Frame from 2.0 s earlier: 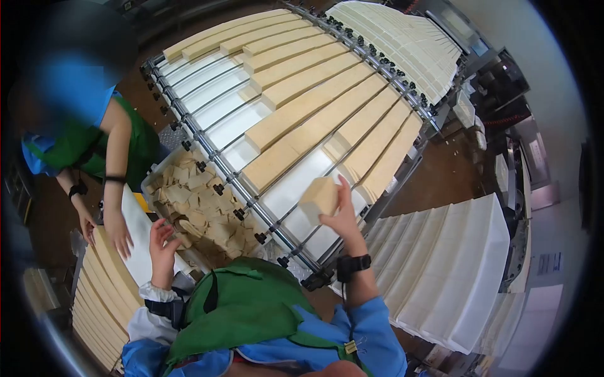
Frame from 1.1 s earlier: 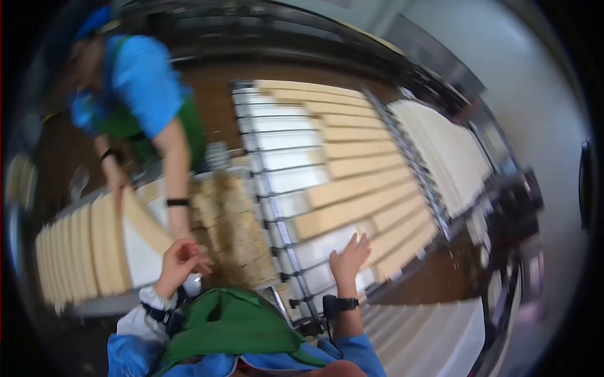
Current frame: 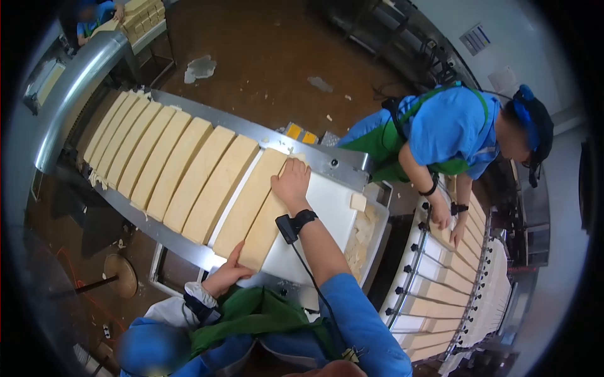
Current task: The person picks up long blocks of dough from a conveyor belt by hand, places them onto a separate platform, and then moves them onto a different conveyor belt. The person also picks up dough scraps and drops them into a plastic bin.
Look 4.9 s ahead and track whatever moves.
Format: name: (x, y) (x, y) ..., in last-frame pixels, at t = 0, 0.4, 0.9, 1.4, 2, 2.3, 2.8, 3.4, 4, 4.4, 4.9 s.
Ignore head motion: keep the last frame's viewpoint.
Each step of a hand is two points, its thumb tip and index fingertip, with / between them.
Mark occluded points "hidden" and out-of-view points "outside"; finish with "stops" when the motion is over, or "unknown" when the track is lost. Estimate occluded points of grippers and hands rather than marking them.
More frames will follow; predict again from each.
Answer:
long dough block: (268, 219) (296, 233) (329, 269) (412, 332) (416, 330) (419, 330) (423, 329) (428, 327) stops
thin dough slice: hidden hidden hidden hidden hidden hidden (401, 325) (384, 313) (387, 322) (385, 323) hidden
left hand: (252, 271)/(242, 242) (269, 271)/(259, 238) (287, 270)/(292, 245) (393, 343)/(399, 323) (402, 330)/(408, 317) (405, 329)/(414, 321) (398, 324)/(408, 314) (382, 312)/(387, 305) (384, 323)/(382, 317) (385, 327)/(383, 324) (366, 284)/(362, 261)
right hand: (277, 176)/(289, 161) (318, 196)/(339, 187) (348, 277)/(359, 263) (417, 333)/(427, 321) (432, 317)/(432, 324) (436, 321)/(438, 330) (403, 331)/(424, 324) (390, 332)/(418, 314) (389, 329)/(397, 318) (394, 326)/(401, 314) (389, 309)/(410, 296)

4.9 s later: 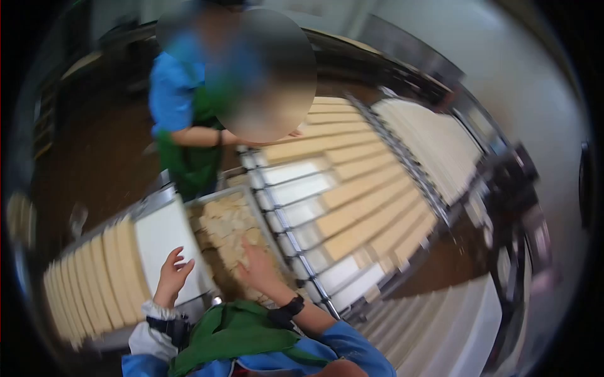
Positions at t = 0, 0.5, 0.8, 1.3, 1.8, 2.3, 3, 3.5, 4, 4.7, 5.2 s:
long dough block: (129, 269) (129, 269) (129, 271) (132, 271) (177, 261) (282, 188) (317, 179) stops
thin dough slice: hidden hidden hidden hidden hidden hidden hidden (287, 212) (236, 271) (224, 284) (236, 287)
left hand: (194, 262)/(182, 248) (160, 313)/(146, 307) (155, 315)/(139, 301) (152, 305)/(136, 289) (172, 294)/(157, 277) (254, 211)/(247, 188) (285, 190)/(278, 184) (280, 214)/(280, 201) (232, 270)/(236, 266) (225, 282)/(226, 285) (236, 283)/(237, 287)
right hand: (239, 264)/(245, 237) (150, 257)/(142, 242) (125, 243)/(123, 225) (127, 236)/(134, 219) (203, 251)/(194, 232) (309, 187)/(308, 167) (323, 215)/(326, 204) (289, 239)/(301, 214) (237, 281)/(228, 261) (226, 293)/(219, 277) (239, 294)/(229, 278)

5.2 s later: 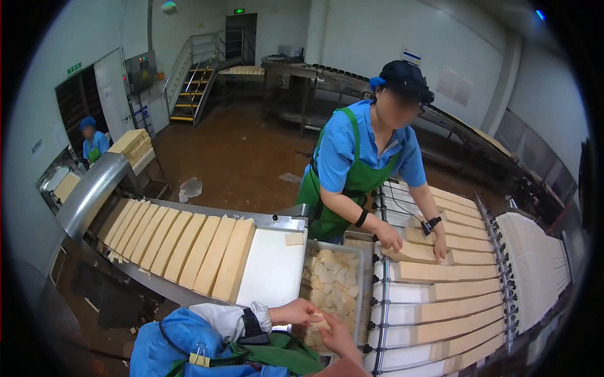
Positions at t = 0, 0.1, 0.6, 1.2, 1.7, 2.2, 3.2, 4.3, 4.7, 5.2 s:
thin dough slice: (320, 322) (321, 323) (333, 318) (321, 309) (314, 293) hidden hidden hidden hidden hidden
long dough block: (214, 254) (214, 254) (214, 254) (214, 254) (214, 254) (214, 254) (223, 261) (385, 284) (410, 289) (426, 288)
left hand: (322, 319)/(319, 323) (324, 320)/(320, 324) (333, 317)/(332, 319) (325, 311)/(323, 313) (308, 298)/(313, 291) (244, 281)/(248, 276) (218, 291)/(216, 276) (357, 291)/(358, 268) (392, 289)/(386, 268) (375, 286)/(374, 275)
right hand: (319, 328)/(320, 312) (321, 329)/(322, 313) (333, 325)/(334, 310) (340, 312)/(339, 299) (316, 300)/(320, 285) (274, 280)/(271, 269) (230, 230)/(237, 220) (407, 296)/(419, 273) (420, 287)/(431, 283) (388, 288)/(402, 285)

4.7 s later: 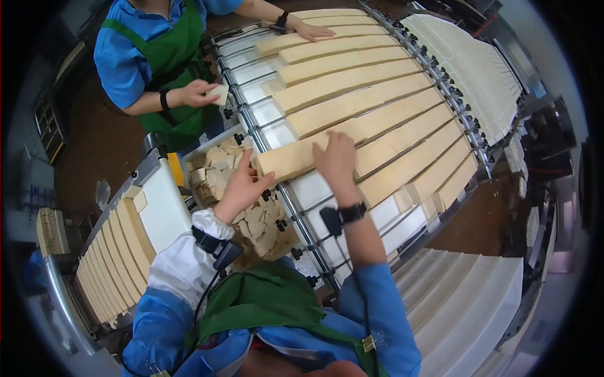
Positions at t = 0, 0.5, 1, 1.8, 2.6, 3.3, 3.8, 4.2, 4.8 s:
long dough block: (304, 155) (336, 140) stops
short dough block: hidden (268, 167) (322, 177) (344, 171) hidden hidden hidden hidden hidden
long dough block: (125, 249) (125, 249) (125, 249) (125, 249) (153, 246) (170, 233) (262, 243) (351, 241) (373, 224)
left hand: (271, 176)/(251, 150) (254, 177)/(248, 162) (202, 205)/(192, 188) (164, 262)/(158, 255) (155, 290)/(147, 275) (161, 275)/(145, 255) (222, 276)/(211, 243) (322, 285)/(317, 256) (345, 257)/(336, 234)
right hand: (317, 145)/(330, 134) (268, 174)/(286, 158) (314, 188)/(335, 160) (323, 164)/(343, 141) (123, 229)/(119, 212) (164, 219)/(165, 188) (302, 240)/(299, 218) (384, 230)/(384, 204) (402, 187)/(418, 184)

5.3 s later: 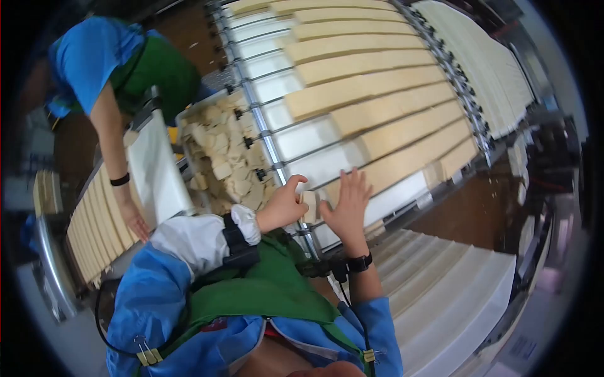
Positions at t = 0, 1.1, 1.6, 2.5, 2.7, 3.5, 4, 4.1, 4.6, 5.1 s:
long dough block: (363, 184) (386, 173) stops
long dough block: (110, 212) (128, 205) (134, 198) (309, 234) (355, 231) (391, 200) (425, 181) (425, 179) (422, 185) (422, 185)
thin dough slice: hidden hidden hidden hidden hidden (356, 224) (370, 219) (344, 226) hidden hidden
bunch of dough scraps: hidden hidden hidden hidden hidden hidden hidden hidden (177, 157) (199, 132)
left hand: (302, 204)/(303, 181) (131, 240)/(128, 235) (134, 233)/(130, 223) (249, 271)/(258, 233) (320, 273)/(321, 241) (355, 228)/(358, 213) (364, 222)/(372, 212) (337, 225)/(348, 212) (191, 232)/(191, 218) (167, 265)/(167, 253)
right hand: (326, 200)/(345, 171) (105, 185)/(103, 167) (111, 175)/(111, 155) (352, 234)/(356, 204) (395, 222)/(394, 196) (428, 158)/(440, 161) (400, 191)/(410, 180) (383, 194)/(392, 180) (190, 157)/(190, 135) (201, 143)/(193, 134)

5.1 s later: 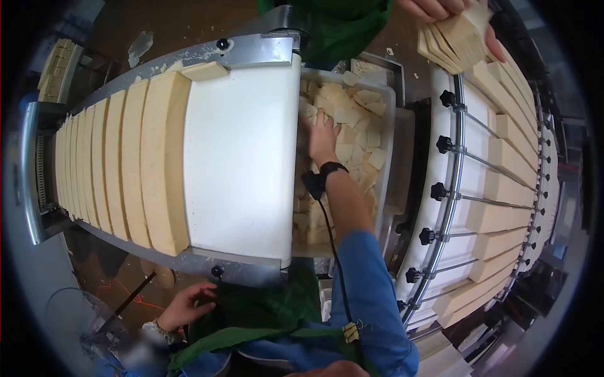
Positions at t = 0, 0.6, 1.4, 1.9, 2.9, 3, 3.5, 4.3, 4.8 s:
bunch of dough scraps: (317, 118) (324, 150) (318, 216) hidden hidden hidden hidden hidden hidden
empty white plastic bin: outside outside outside outside outside outside (378, 374) (333, 307) (337, 233)
left hand: (214, 307)/(215, 287) (232, 308)/(233, 289) (246, 325)/(252, 304) (304, 346)/(324, 332) outside outside outside (338, 322)/(350, 300) (313, 303)/(315, 282)
right hand: (311, 134)/(306, 114) (313, 168)/(317, 147) (303, 241)/(305, 223) outside outside outside outside (307, 345)/(311, 337) (328, 324)/(334, 314)

